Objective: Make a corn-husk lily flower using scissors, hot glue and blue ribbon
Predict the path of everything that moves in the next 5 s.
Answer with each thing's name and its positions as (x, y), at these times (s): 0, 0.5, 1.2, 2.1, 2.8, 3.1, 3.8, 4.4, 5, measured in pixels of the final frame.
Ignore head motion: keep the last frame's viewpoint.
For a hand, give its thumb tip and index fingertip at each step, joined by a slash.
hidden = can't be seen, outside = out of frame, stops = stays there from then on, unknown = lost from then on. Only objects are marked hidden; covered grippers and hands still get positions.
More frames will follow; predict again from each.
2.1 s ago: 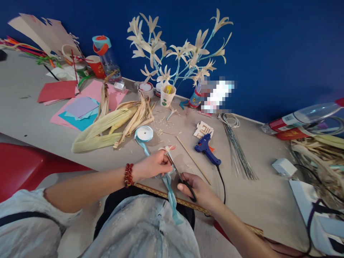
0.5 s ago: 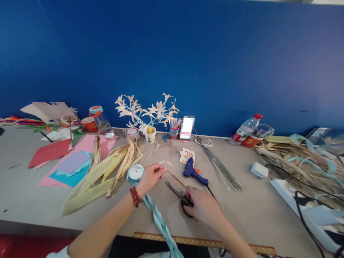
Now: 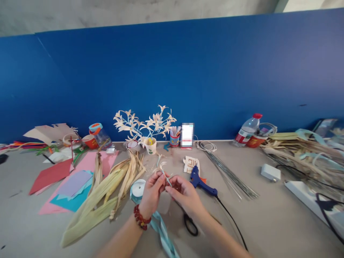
small corn-husk lily with blue stem: (163, 171) (163, 174) (162, 175) (156, 169) (156, 168) (159, 169) (157, 169) (156, 172) (157, 172)
blue hot glue gun: (199, 181) (199, 181) (199, 181) (199, 181) (197, 178) (198, 179) (206, 169) (191, 185) (191, 187)
left hand: (165, 175)/(166, 176) (166, 179)/(168, 182) (164, 178)/(165, 181) (158, 173)/(156, 173) (160, 174)/(158, 173) stops
right hand: (166, 187)/(169, 187) (173, 181)/(172, 190) (172, 183)/(172, 190) (207, 181)/(206, 175) (204, 187)/(200, 178) (205, 188)/(200, 177) (206, 173)/(197, 175) (192, 192)/(186, 192) (191, 194)/(187, 197)

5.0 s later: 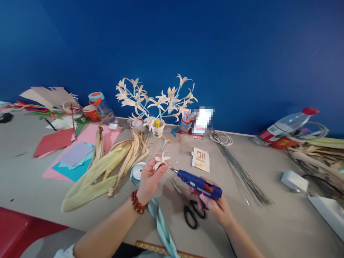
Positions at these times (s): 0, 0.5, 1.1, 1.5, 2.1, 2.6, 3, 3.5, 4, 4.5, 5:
small corn-husk lily with blue stem: (162, 161) (162, 161) (162, 162) (162, 162) (161, 160) (161, 161) (158, 161) (160, 157) (159, 158) (158, 155) (157, 158)
blue hot glue gun: (200, 185) (199, 185) (199, 185) (199, 185) (200, 185) (201, 186) (201, 184) (205, 172) stops
thin wooden stick: (198, 194) (198, 194) (198, 194) (198, 194) (198, 194) (198, 194) (198, 194) (198, 194) (188, 183) (192, 170) (186, 178)
right hand: (200, 194)/(193, 195) (199, 194)/(194, 197) (198, 195)/(194, 195) (198, 194)/(195, 196) (199, 194)/(196, 197) (198, 196)/(197, 198) (200, 194)/(197, 196) (209, 180)/(211, 175) (197, 190)/(196, 191) (200, 182)/(196, 178) (199, 186)/(191, 182)

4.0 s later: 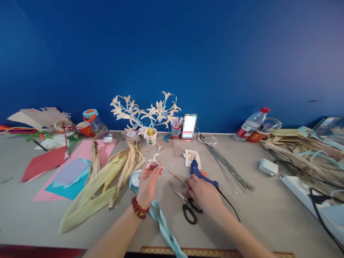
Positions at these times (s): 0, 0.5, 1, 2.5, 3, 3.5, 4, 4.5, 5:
thin wooden stick: (184, 183) (185, 168) (180, 177) stops
right hand: (192, 187)/(192, 188) (192, 177)/(189, 175) (192, 181)/(185, 179) (193, 181)/(188, 178) stops

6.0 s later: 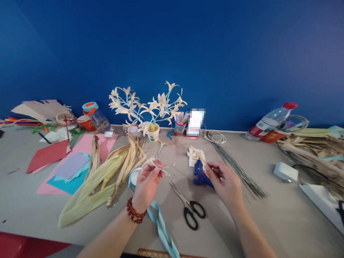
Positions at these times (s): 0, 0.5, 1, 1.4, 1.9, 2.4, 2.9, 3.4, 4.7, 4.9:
small corn-husk lily with blue stem: (155, 166) (157, 169) (162, 178) (165, 184) (176, 190) (177, 188) (185, 172) (182, 180) (196, 176) (210, 176)
thin wooden stick: (205, 164) (189, 184) (198, 196) (211, 212) stops
left hand: (159, 168)/(158, 168) (162, 173)/(160, 173) (167, 180)/(168, 181) (170, 183)/(172, 183) (173, 186)/(175, 187) (174, 186)/(176, 189) (177, 183)/(178, 187) (175, 176)/(174, 175) (190, 171)/(183, 172) (178, 170)/(174, 172)
right hand: (206, 168)/(206, 168) (190, 184)/(187, 182) (178, 179)/(175, 192) (173, 191)/(175, 197) (180, 190)/(180, 184) (180, 187)/(182, 190) (185, 173)/(189, 174) (183, 180)/(186, 182) (195, 179)/(197, 181) (205, 176)/(206, 179)

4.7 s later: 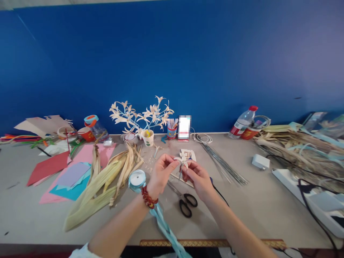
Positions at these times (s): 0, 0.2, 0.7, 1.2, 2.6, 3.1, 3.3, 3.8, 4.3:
small corn-husk lily with blue stem: (181, 162) (191, 161) (185, 165) (195, 154) (165, 154) stops
left hand: (178, 161)/(173, 164) (171, 164)/(167, 167) (183, 174)/(180, 172) (154, 167)/(152, 170) (156, 171)/(156, 174) (108, 214)/(103, 222) unknown
right hand: (182, 167)/(185, 170) (189, 164)/(192, 168) (185, 169)/(186, 171) (192, 155)/(194, 158) (166, 157)/(166, 152) (176, 172)/(175, 171) (182, 170)/(180, 170) (184, 180)/(186, 182) (191, 196)/(188, 197)

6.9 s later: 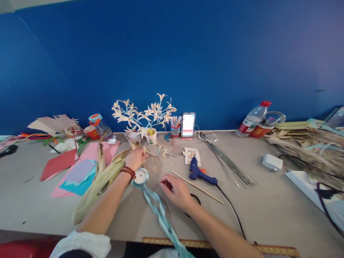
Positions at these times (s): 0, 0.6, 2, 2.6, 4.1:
tapered corn-husk strip: hidden (140, 148) (169, 167) (165, 171) (136, 151)
left hand: (146, 155)/(144, 155) (141, 153)/(139, 152) (165, 176)/(163, 179) (164, 180)/(163, 174) (136, 159)/(134, 161)
right hand: (162, 185)/(161, 185) (163, 185)/(162, 185) (168, 175)/(170, 179) (166, 180)/(169, 182) (164, 180)/(167, 184)

